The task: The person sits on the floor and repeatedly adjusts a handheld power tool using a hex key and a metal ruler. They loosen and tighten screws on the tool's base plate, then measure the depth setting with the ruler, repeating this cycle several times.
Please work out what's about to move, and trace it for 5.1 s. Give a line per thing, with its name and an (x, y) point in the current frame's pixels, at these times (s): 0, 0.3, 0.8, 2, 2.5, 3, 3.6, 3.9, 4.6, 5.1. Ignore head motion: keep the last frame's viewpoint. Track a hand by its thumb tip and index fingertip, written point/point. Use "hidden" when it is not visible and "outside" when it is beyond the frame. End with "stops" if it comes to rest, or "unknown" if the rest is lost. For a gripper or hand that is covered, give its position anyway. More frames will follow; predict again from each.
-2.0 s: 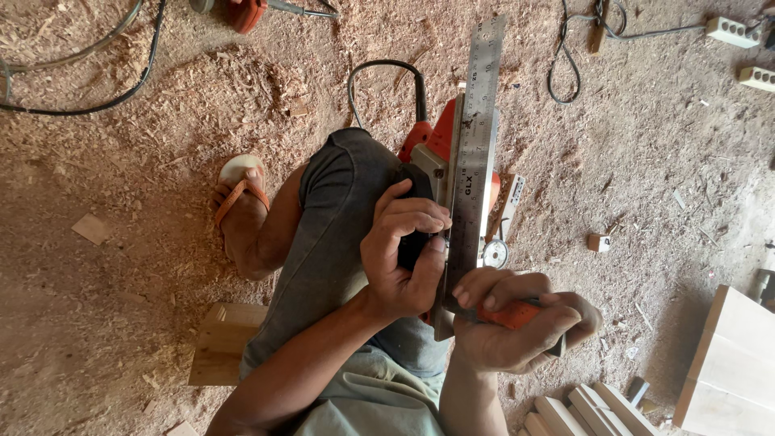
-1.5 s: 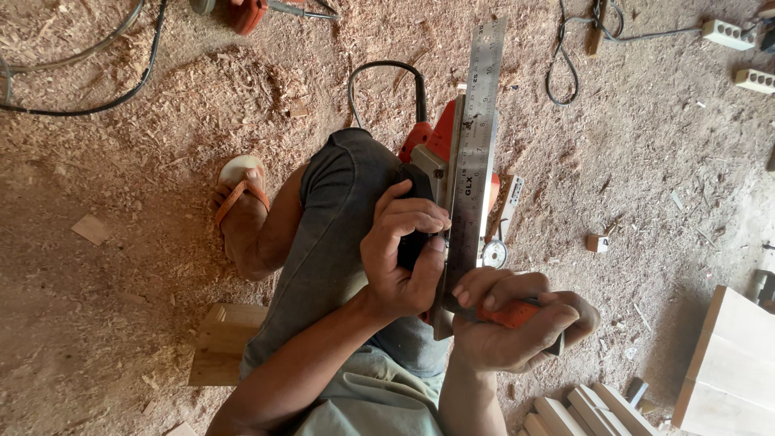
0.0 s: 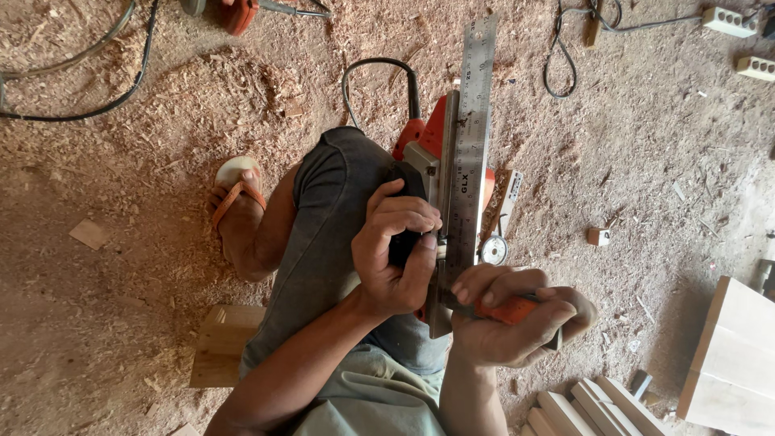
red electric hand planer: (432, 202) (433, 201) (435, 201) (441, 200) (475, 235) (504, 232) (506, 211) (497, 206) (496, 196) (496, 196)
left hand: (423, 233)/(423, 225) (426, 232)/(423, 222) (420, 240)/(427, 226) (431, 233)/(430, 223) (434, 203)/(445, 196) (461, 225)/(478, 190) (483, 232)/(473, 186) (476, 221)/(465, 178) (474, 211)/(461, 168) (472, 211)/(462, 167)
right hand: (569, 311)/(546, 298) (565, 310)/(543, 297) (562, 309)/(544, 298) (566, 313)/(553, 299) (526, 199)/(521, 184) (548, 200)/(529, 186) (543, 185)/(526, 175) (535, 180)/(519, 173) (535, 173)/(519, 166) (536, 173)/(520, 166)

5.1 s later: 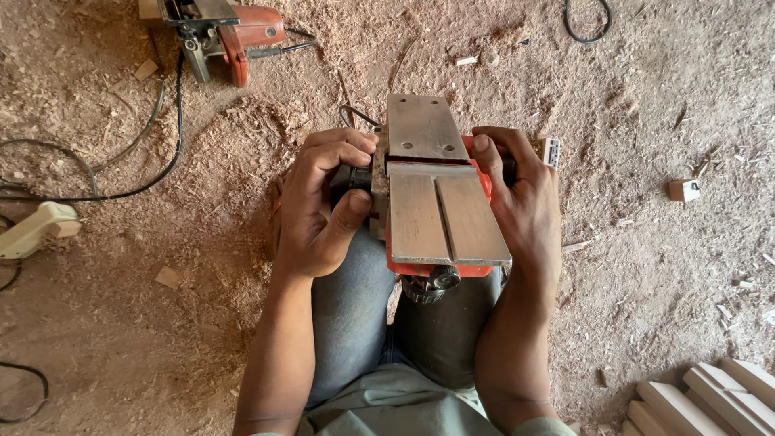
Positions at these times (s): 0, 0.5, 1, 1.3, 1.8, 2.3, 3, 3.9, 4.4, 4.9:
left hand: (365, 202)/(363, 159) (363, 202)/(362, 160) (363, 203)/(364, 160) (366, 199)/(364, 159) (368, 194)/(368, 161) (379, 197)/(367, 160) (375, 203)/(369, 164) (374, 200)/(365, 164) (367, 191)/(364, 166) (364, 191)/(365, 164)

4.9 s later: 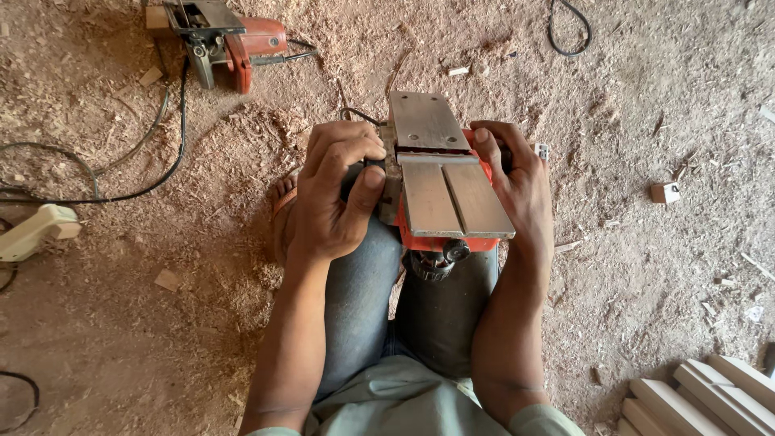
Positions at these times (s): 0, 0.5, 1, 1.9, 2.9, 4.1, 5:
red electric hand planer: (434, 165) (432, 166) (433, 166) (433, 165) (431, 166) (398, 191) (396, 196)
steel try square ruler with orange handle: hidden hidden hidden hidden hidden (540, 143) (460, 167)
left hand: (380, 173)/(379, 151) (383, 173)/(379, 151) (382, 173)/(380, 155) (382, 172)/(379, 150) (376, 172)/(377, 150) (377, 241)/(378, 248) (382, 248)/(385, 249)
right hand: (481, 130)/(476, 127) (480, 132)/(476, 129) (477, 129)/(475, 129) (476, 130)/(475, 129) (480, 132)/(476, 129) (651, 349)/(599, 307) (607, 310)/(552, 276)

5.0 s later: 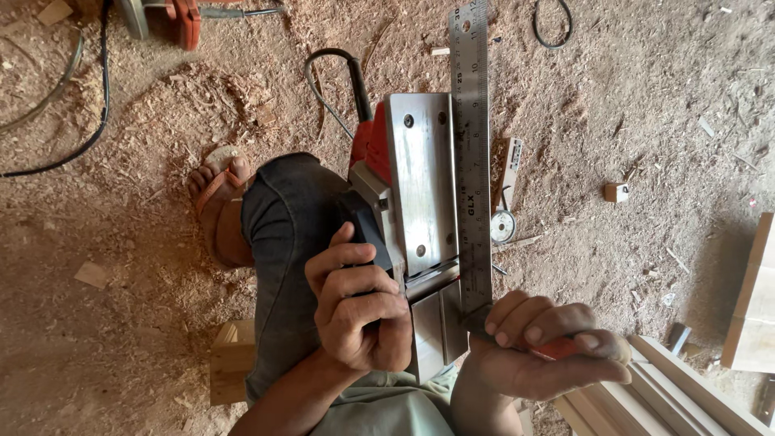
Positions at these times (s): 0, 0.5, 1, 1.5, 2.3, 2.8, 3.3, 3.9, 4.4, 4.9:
left hand: (389, 295)/(399, 302) (391, 294)/(399, 303) (394, 290)/(399, 303) (392, 292)/(396, 306) (389, 294)/(395, 308) (392, 286)/(394, 306) (390, 288)/(392, 309) (389, 294)/(387, 315) stops
right hand: (619, 379)/(569, 340) (621, 377)/(582, 331) (612, 368)/(572, 323) (610, 365)/(576, 325) (609, 366)/(572, 327) (606, 373)/(568, 332) (606, 368)/(568, 327) (605, 364)/(569, 327) (607, 361)/(572, 324) (605, 376)/(570, 337)

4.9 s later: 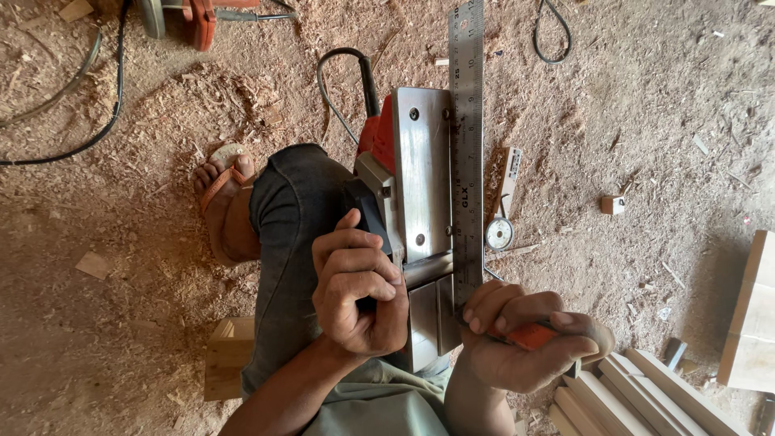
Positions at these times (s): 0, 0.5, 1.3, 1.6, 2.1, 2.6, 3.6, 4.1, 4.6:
red electric hand planer: (413, 228) (412, 226) (414, 225) (412, 225) (415, 231) (405, 227) (398, 228) stops
steel try square ruler with orange handle: (467, 191) (467, 189) (469, 190) (468, 191) (484, 198) (438, 207) (433, 208) stops
left hand: (390, 268)/(385, 289) (391, 267)/(386, 286) (387, 273)/(384, 291) (386, 276)/(385, 287) (398, 274)/(392, 271) (398, 271)/(388, 271) (390, 268)/(386, 273) (385, 270)/(380, 271) (379, 268)/(374, 266)
right hand: (593, 355)/(560, 319) (594, 347)/(559, 312) (592, 347)/(559, 314) (590, 346)/(558, 313) (604, 388)/(571, 340) (567, 391)/(531, 348) (554, 381)/(527, 347) (553, 391)/(528, 351) (557, 396)/(524, 355)

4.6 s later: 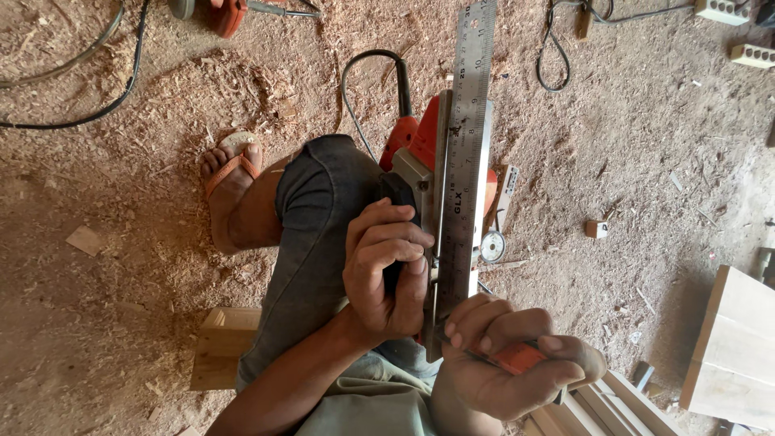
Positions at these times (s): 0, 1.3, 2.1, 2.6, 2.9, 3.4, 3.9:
steel try square ruler with orange handle: (460, 200) (460, 206) (458, 213) stops
right hand: (579, 379)/(546, 342) (583, 387)/(550, 347) (579, 396)/(545, 353) (571, 396)/(541, 354) (567, 392)/(538, 353) (566, 384)/(537, 353) (563, 379)/(536, 359)

